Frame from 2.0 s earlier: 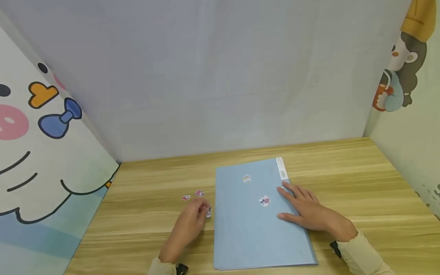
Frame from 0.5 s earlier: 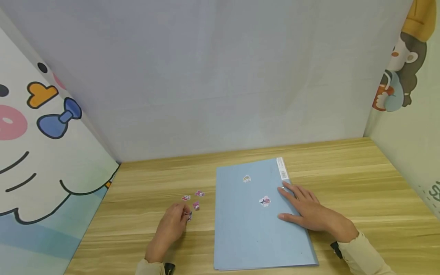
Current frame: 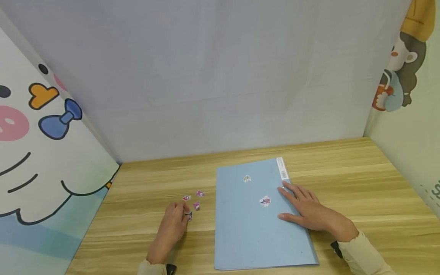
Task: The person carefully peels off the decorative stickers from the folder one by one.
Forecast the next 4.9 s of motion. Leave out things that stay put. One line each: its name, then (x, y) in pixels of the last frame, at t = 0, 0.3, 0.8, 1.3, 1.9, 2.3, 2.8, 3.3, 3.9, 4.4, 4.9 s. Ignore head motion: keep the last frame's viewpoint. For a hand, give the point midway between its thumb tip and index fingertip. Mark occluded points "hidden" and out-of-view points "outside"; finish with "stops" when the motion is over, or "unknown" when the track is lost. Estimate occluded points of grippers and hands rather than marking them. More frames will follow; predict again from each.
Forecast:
left hand: (188, 210) (189, 211) (190, 211) (198, 203) (219, 199) (225, 197) (234, 198) (244, 198) (255, 199) (260, 197) (261, 197)

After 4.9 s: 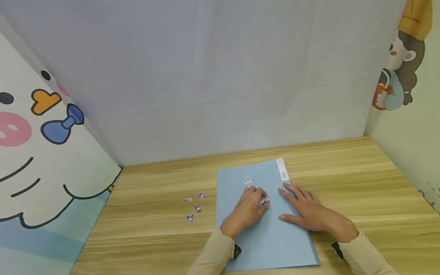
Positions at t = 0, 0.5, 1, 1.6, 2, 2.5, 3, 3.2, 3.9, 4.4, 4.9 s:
round white and pink sticker: (266, 202) (266, 202) (265, 202) (267, 203) (264, 203) (254, 200) (240, 200) (236, 201) (224, 203) (215, 205) (205, 206)
left hand: (262, 198) (262, 198) (262, 198) (261, 198) (259, 198) (249, 196) (238, 196) (234, 196) (223, 199) (215, 199) (207, 199)

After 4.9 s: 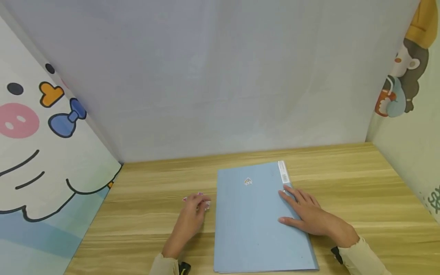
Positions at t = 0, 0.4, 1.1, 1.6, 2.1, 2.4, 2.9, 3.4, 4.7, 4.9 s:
round white and pink sticker: (206, 205) (199, 203) (189, 203) (182, 206) (181, 210) (182, 211) (182, 210) hidden (181, 212) (181, 212)
left hand: (207, 198) (198, 196) (189, 197) (183, 201) (182, 205) (182, 206) (184, 203) (198, 191) (231, 181) (235, 179)

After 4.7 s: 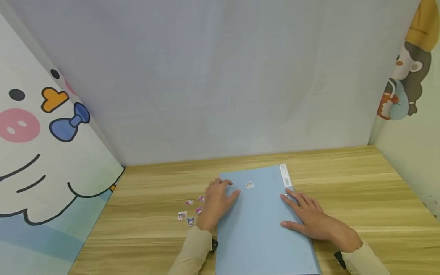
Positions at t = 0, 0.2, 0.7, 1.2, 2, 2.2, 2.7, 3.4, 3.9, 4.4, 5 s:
small pale white sticker: (250, 185) (250, 185) (250, 185) (250, 185) (250, 184) (251, 185) (246, 186) (235, 185) (227, 185) (216, 184) (205, 187)
left hand: (233, 185) (237, 183) (245, 181) (247, 183) (247, 181) (247, 182) (245, 183) (236, 182) (227, 183) (217, 180) (204, 183)

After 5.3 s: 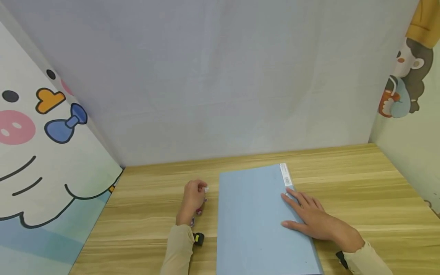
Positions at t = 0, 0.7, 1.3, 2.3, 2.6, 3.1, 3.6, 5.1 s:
small pink cartoon sticker: hidden hidden hidden hidden hidden (296, 188) (296, 188) (290, 175)
left hand: (203, 186) (205, 188) (233, 190) (238, 193) (239, 192) (255, 191) (286, 221) (296, 231)
right hand: (275, 204) (276, 204) (281, 199) (284, 196) (286, 192) (281, 188) (283, 182) (282, 173)

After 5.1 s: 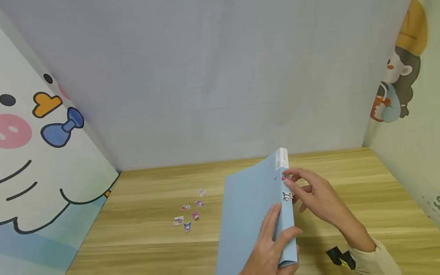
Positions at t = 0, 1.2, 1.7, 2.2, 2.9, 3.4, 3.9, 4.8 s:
small pink cartoon sticker: (285, 178) (292, 185) (301, 196) (313, 201) (324, 205) (325, 204) (326, 207) hidden
left hand: (291, 233) (287, 227) (286, 226) (285, 225) (283, 226) (283, 226) (284, 228) (288, 240)
right hand: (278, 176) (287, 179) (293, 188) (305, 193) (317, 197) (318, 198) (304, 189) (275, 186)

